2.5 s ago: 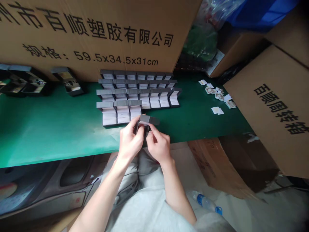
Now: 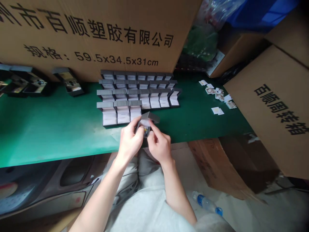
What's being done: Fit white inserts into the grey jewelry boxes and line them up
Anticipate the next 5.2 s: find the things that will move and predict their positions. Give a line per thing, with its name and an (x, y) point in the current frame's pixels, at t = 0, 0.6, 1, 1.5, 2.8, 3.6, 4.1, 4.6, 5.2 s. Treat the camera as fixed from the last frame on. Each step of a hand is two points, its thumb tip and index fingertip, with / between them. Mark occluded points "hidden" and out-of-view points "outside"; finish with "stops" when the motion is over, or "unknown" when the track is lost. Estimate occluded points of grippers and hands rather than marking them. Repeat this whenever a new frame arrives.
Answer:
flat white lid insert: (220, 111) (220, 111) (220, 111) (220, 111) (179, 116) (169, 121) (153, 122) stops
left hand: (142, 127)/(145, 118) (142, 126)/(145, 118) (142, 127)/(145, 119) (144, 126)/(147, 119) (144, 125)/(145, 117) (147, 122)/(145, 114) (146, 123)/(144, 113) (147, 121)/(147, 116) (144, 119)/(148, 119)
right hand: (152, 132)/(147, 121) (152, 132)/(147, 122) (152, 132)/(146, 123) (178, 128)/(172, 124) (183, 118)/(175, 118) (170, 125)/(173, 113) (158, 127)/(158, 120) (157, 127)/(153, 124) (158, 126)/(156, 121)

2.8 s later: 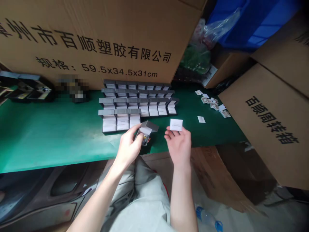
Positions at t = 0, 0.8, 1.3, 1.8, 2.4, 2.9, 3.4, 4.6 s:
grey hinged jewelry box: (146, 132) (147, 132) (146, 132) (147, 134) (148, 135) (149, 136) stops
flat white lid insert: (176, 125) (167, 130) (151, 131) (149, 130) (150, 131) (151, 132) (152, 135) (153, 132)
left hand: (142, 133)/(144, 125) (146, 130)/(144, 122) (145, 131)/(143, 121) (146, 129)/(146, 124) (143, 127)/(147, 127) (143, 127)/(147, 128) (146, 129)/(150, 131) (145, 127)/(148, 131)
right hand: (180, 126)/(173, 126) (168, 133)/(170, 121) (156, 135)/(156, 128) (155, 135)/(151, 131) (156, 134)/(154, 129) (155, 132)/(162, 121) (154, 132)/(155, 131) (218, 117)/(220, 117)

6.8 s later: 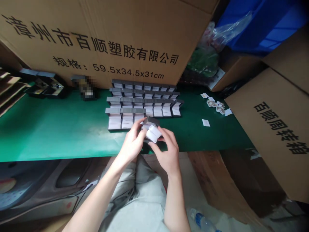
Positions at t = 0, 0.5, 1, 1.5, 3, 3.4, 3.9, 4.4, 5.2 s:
grey hinged jewelry box: (150, 130) (150, 131) (150, 131) (150, 130) (159, 133) (159, 135) (159, 136) (158, 135) (154, 131)
flat white lid insert: (151, 125) (151, 128) (151, 128) (150, 128) hidden hidden hidden hidden (155, 131)
white slotted ring cushion: (154, 133) (152, 142) (151, 141) (152, 138) (161, 137) (162, 140) (163, 142) (162, 141) (159, 136)
left hand: (146, 128)/(146, 119) (146, 127)/(149, 119) (147, 127)/(148, 119) (147, 127)/(146, 118) (157, 140)/(152, 119) (159, 146)/(157, 124) (158, 147)/(157, 128) (159, 145)/(157, 128) (156, 134)/(158, 132)
right hand: (152, 142)/(156, 128) (150, 150)/(151, 137) (149, 147)/(148, 136) (152, 145)/(151, 135) (156, 143)/(158, 136) (157, 144)/(159, 134) (157, 144)/(161, 137) (158, 144)/(158, 137) (161, 144)/(159, 133)

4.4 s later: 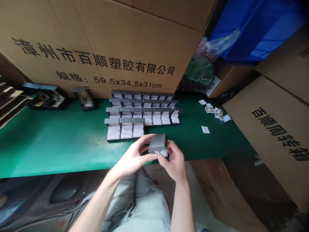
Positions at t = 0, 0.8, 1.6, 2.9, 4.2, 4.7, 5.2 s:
grey hinged jewelry box: (158, 145) (154, 141) (154, 139) (154, 138) (149, 137) (149, 136) (151, 136)
flat white lid insert: hidden (154, 141) (155, 137) (154, 136) (149, 137) stops
white slotted ring cushion: (162, 153) (159, 148) (157, 145) (154, 144) (148, 142) stops
left hand: (159, 156)/(157, 137) (156, 144)/(157, 141) (155, 148)/(151, 132) (154, 149)/(150, 130) (150, 145)/(147, 126) (147, 146)/(151, 133) (148, 141)/(152, 133)
right hand: (158, 154)/(158, 147) (161, 155)/(159, 143) (162, 147)/(159, 142) (159, 148)/(157, 145) (155, 146)/(154, 147) (154, 147)/(153, 149) (151, 149)/(150, 152)

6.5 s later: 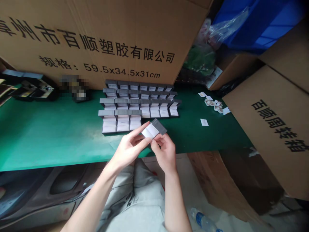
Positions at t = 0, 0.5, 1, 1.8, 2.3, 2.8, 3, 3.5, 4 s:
left hand: (153, 138)/(148, 124) (153, 138)/(147, 123) (148, 132)/(147, 123) (153, 138)/(146, 122) (152, 137)/(147, 122) stops
right hand: (152, 140)/(154, 142) (152, 140)/(153, 142) (145, 143)/(152, 142) (149, 143)/(153, 142) (149, 142)/(153, 142) (147, 142)/(151, 143) (147, 143)/(150, 145) (147, 143)/(148, 146) (150, 141)/(150, 144)

